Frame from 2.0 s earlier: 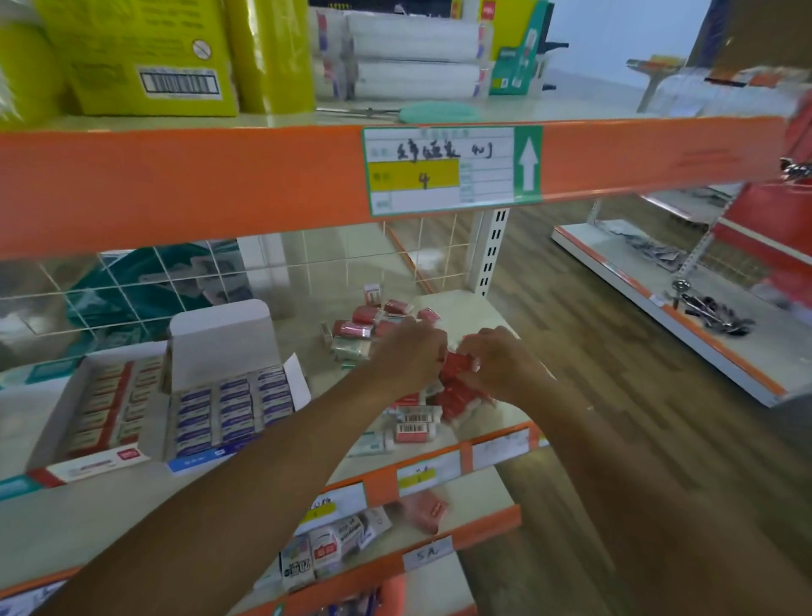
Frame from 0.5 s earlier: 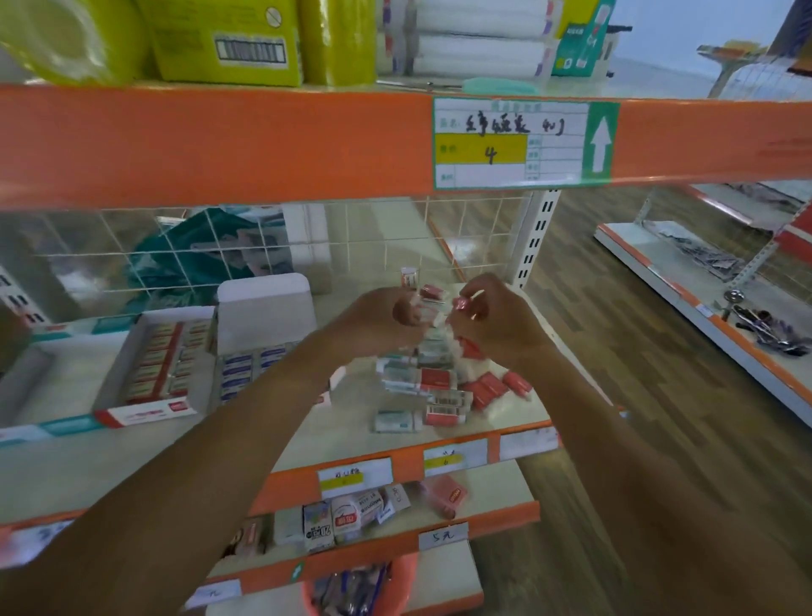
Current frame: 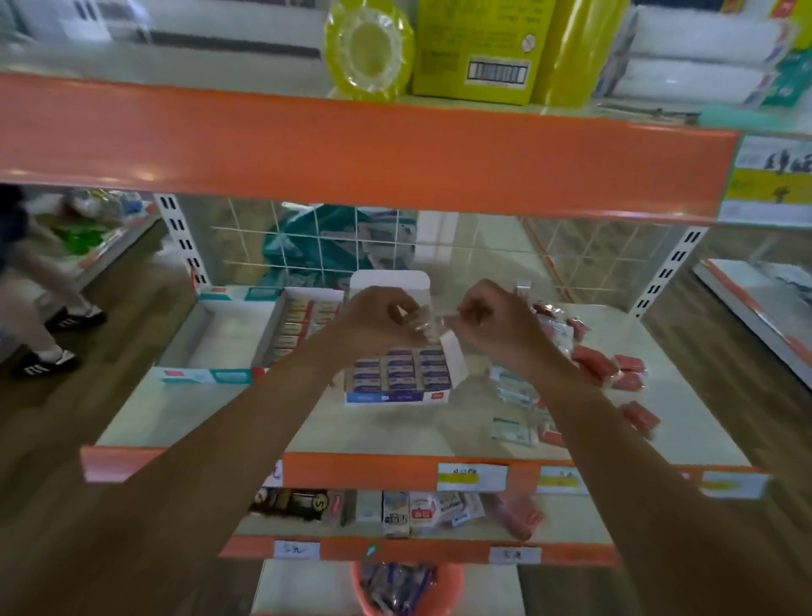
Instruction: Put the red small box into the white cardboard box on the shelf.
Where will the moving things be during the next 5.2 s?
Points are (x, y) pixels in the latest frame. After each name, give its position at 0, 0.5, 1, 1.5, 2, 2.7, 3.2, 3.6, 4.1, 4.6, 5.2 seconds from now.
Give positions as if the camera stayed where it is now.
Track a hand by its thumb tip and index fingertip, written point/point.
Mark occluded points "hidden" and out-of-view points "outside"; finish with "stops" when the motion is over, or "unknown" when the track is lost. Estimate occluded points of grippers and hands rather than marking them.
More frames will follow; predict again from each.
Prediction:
small red eraser box: (420, 319) (329, 318) (309, 306) (302, 297) (281, 334) (267, 356) (270, 360) (269, 360) hidden hidden hidden
small red eraser box: (453, 319) (368, 313) (355, 315) (358, 309) (319, 328) (291, 346) (302, 352) (305, 354) (309, 356) (313, 355) (315, 360)
left hand: (429, 341)/(421, 318) (353, 339)/(337, 312) (330, 324)/(312, 307) (317, 302)/(300, 298) (281, 321)/(278, 316) (271, 328)/(272, 327) (276, 330)/(278, 323) (268, 332)/(272, 326) (280, 344)/(285, 328) (279, 349)/(280, 338) (315, 298)/(305, 298)
right hand: (445, 322)/(464, 317) (371, 326)/(378, 309) (354, 327)/(349, 306) (352, 323)/(351, 299) (323, 330)/(326, 318) (297, 351)/(293, 339) (300, 363)/(295, 361) (308, 359)/(304, 359) (312, 354)/(310, 353) (313, 354)/(310, 352) (344, 309)/(350, 296)

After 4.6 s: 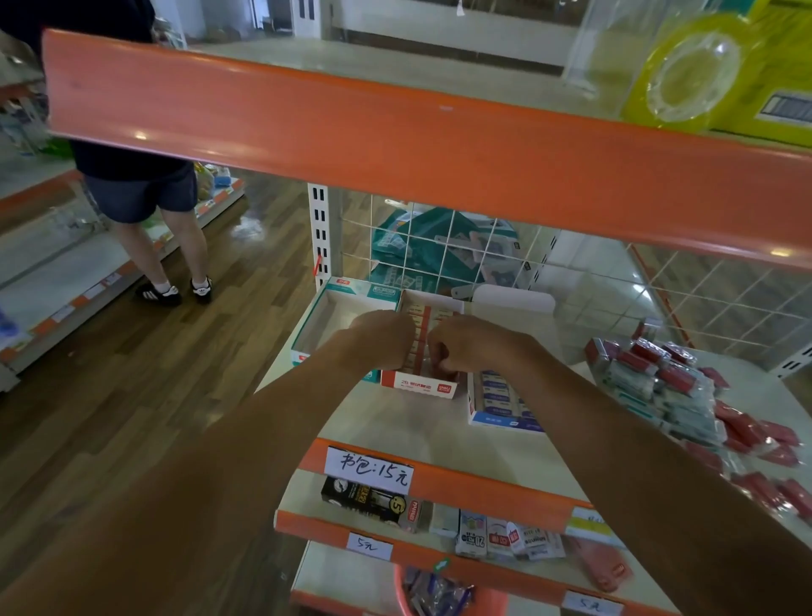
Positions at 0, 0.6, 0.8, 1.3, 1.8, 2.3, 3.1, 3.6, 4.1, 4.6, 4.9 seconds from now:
small red eraser box: hidden hidden hidden hidden (710, 460) (720, 471) (734, 453) (679, 403) (581, 358) (482, 328) (429, 301)
small red eraser box: hidden hidden hidden hidden (750, 495) (771, 495) (758, 493) (758, 422) (624, 371) (522, 323) (473, 307)
left hand: (405, 353)/(404, 341) (458, 310)/(443, 307) (510, 313)/(494, 309) (617, 351)/(600, 355) (698, 437)/(698, 434) (720, 461)/(722, 450) (749, 461)/(738, 442) (708, 446)/(699, 398) (624, 387)/(586, 367) (478, 320)/(484, 322) (432, 318)/(433, 300)
right hand: (436, 362)/(432, 360) (485, 325)/(487, 311) (549, 336)/(549, 325) (707, 393)/(672, 369) (760, 451)/(737, 443) (766, 501)/(750, 486) (753, 495)/(742, 467) (745, 431)/(763, 407) (624, 389)/(614, 356) (512, 325)/(514, 303) (460, 314)/(460, 294)

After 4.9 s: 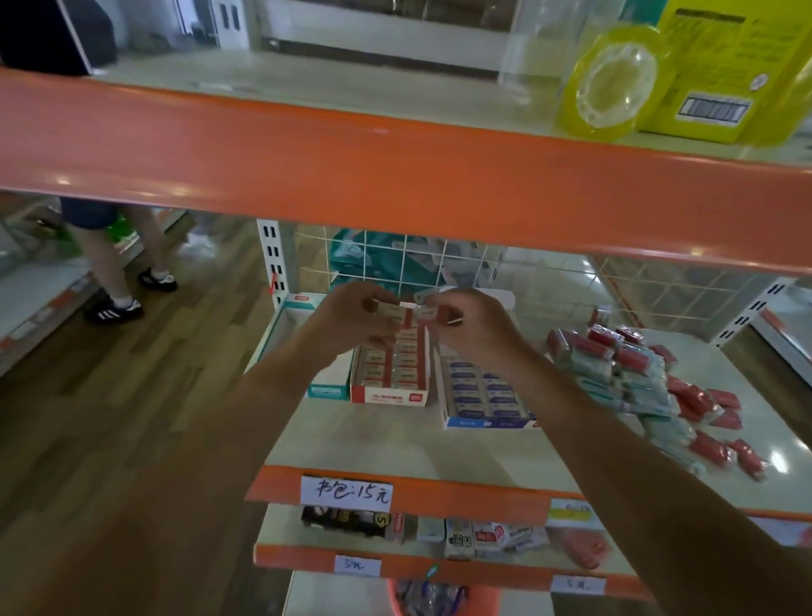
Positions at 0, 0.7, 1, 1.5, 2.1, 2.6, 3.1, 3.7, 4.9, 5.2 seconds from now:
small red eraser box: (435, 312) (409, 317) (406, 319) (408, 320) stops
small red eraser box: hidden hidden hidden hidden hidden hidden (619, 353) (613, 341) (430, 310) (390, 308)
small red eraser box: hidden hidden hidden hidden hidden hidden (642, 358) (649, 344) (463, 314) (430, 312)
left hand: (396, 329)/(395, 310) (385, 318)/(379, 307) (384, 313)/(374, 307) (386, 318)/(380, 302) (416, 300)/(413, 294) (579, 333)/(567, 331) (609, 354)/(631, 346) (615, 354)/(603, 343) (436, 314)/(439, 302) (395, 314)/(397, 311)
right hand: (423, 321)/(422, 301) (409, 322)/(417, 317) (404, 320)/(412, 317) (407, 317)/(409, 318) (443, 310)/(441, 299) (609, 346)/(602, 339) (646, 365)/(640, 361) (641, 347)/(640, 317) (464, 326)/(461, 303) (416, 323)/(420, 312)

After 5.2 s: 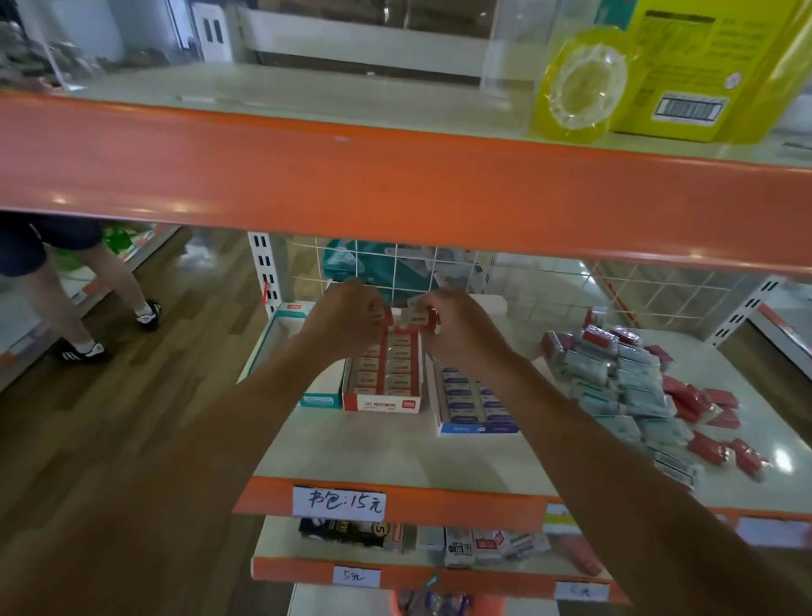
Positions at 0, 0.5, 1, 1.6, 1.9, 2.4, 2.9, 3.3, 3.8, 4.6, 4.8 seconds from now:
small red eraser box: (382, 315) (372, 327) (377, 329) (380, 330) (378, 331) stops
small red eraser box: (421, 318) (399, 329) (402, 331) stops
small red eraser box: (672, 479) (672, 479) (672, 479) (672, 479) (672, 479) (678, 480) (684, 482) (674, 478) (694, 458) (558, 373) (543, 376)
small red eraser box: (679, 465) (679, 465) (679, 465) (679, 465) (679, 465) (679, 465) (679, 465) (696, 475) (715, 456) (618, 388) (572, 378)
left hand: (387, 320)/(388, 317) (368, 327)/(366, 316) (375, 326)/(374, 321) (380, 331)/(374, 325) (402, 324)/(401, 317) (578, 379)/(581, 372) (687, 461)/(687, 451) (684, 485)/(684, 457) (729, 476)/(699, 444) (588, 383)/(574, 365) (543, 360)/(535, 374)
right hand: (407, 329)/(412, 318) (390, 341)/(403, 328) (399, 333)/(406, 328) (402, 330)/(408, 337) (434, 333)/(429, 321) (610, 402)/(609, 372) (716, 476)/(706, 455) (704, 473)/(698, 467) (731, 454)/(712, 441) (610, 393)/(612, 384) (577, 381)/(578, 370)

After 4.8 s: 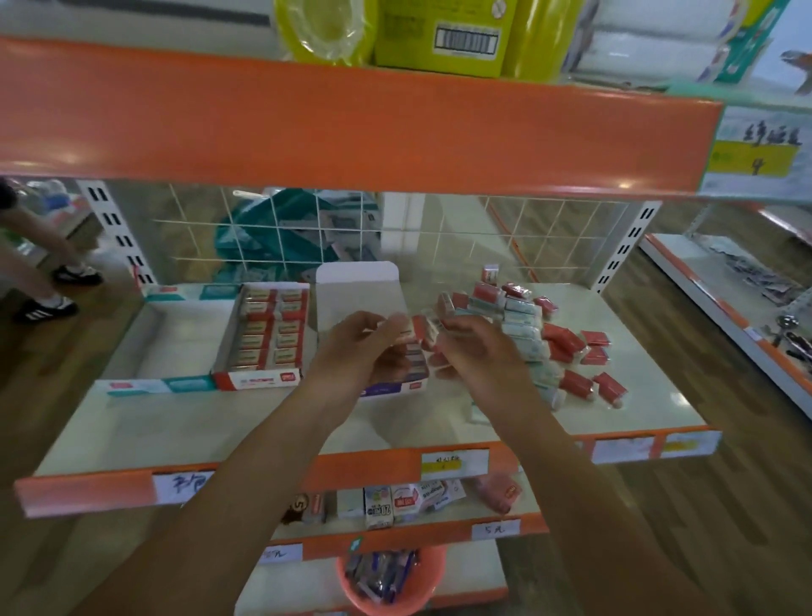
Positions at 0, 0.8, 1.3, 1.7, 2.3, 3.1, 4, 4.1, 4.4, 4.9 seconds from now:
small red eraser box: (403, 333) (241, 323) (226, 317) (249, 321) stops
small red eraser box: (429, 331) (297, 308) (274, 312) (288, 319) stops
small red eraser box: hidden hidden hidden hidden hidden hidden (444, 288) (441, 283) (409, 293) (317, 301)
small red eraser box: hidden hidden hidden hidden hidden hidden (485, 287) (479, 285) (440, 288) (355, 286)
left hand: (403, 317)/(401, 332) (248, 341)/(253, 304) (233, 319)/(236, 300) (249, 317)/(245, 309) (262, 320)/(260, 298) (445, 298)/(442, 300) (443, 287)/(440, 283) (446, 278)/(440, 274) (420, 284)/(419, 272) (328, 296)/(320, 291)
right hand: (437, 334)/(438, 323) (308, 299)/(293, 297) (274, 311)/(274, 295) (273, 327)/(290, 312) (282, 308)/(293, 311) (485, 315)/(481, 297) (483, 292)/(486, 286) (475, 288)/(479, 275) (436, 291)/(435, 268) (357, 294)/(363, 279)

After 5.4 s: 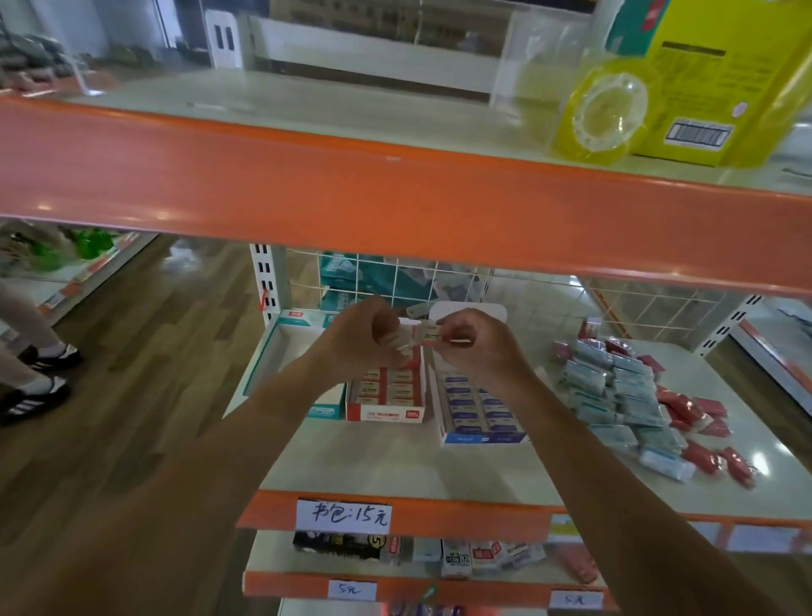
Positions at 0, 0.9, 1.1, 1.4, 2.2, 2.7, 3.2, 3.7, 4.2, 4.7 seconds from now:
small red eraser box: (401, 339) (376, 359) (378, 365) stops
small red eraser box: (430, 333) (404, 372) (404, 372) (401, 371) (406, 372) stops
small red eraser box: (702, 457) (702, 457) (702, 457) (702, 457) (702, 457) (702, 457) (710, 458) (719, 459) (727, 419) (619, 386)
small red eraser box: (737, 466) (737, 466) (737, 466) (737, 466) (737, 466) (737, 466) (739, 466) (741, 465) (751, 419) (667, 392)
left hand: (406, 358)/(396, 330) (373, 347)/(381, 340) (375, 366)/(375, 350) (365, 371)/(361, 350) (441, 350)/(428, 336) (570, 374)/(560, 366) (671, 415)/(663, 406) (727, 461)/(721, 451) (717, 437)/(743, 417) (617, 400)/(622, 377)
right hand: (433, 342)/(439, 333) (403, 377)/(415, 366) (404, 376)/(414, 364) (404, 367)/(411, 360) (467, 353)/(467, 356) (607, 381)/(589, 382) (693, 426)/(676, 417) (744, 469)/(730, 471) (736, 436)/(748, 399) (652, 406)/(676, 382)

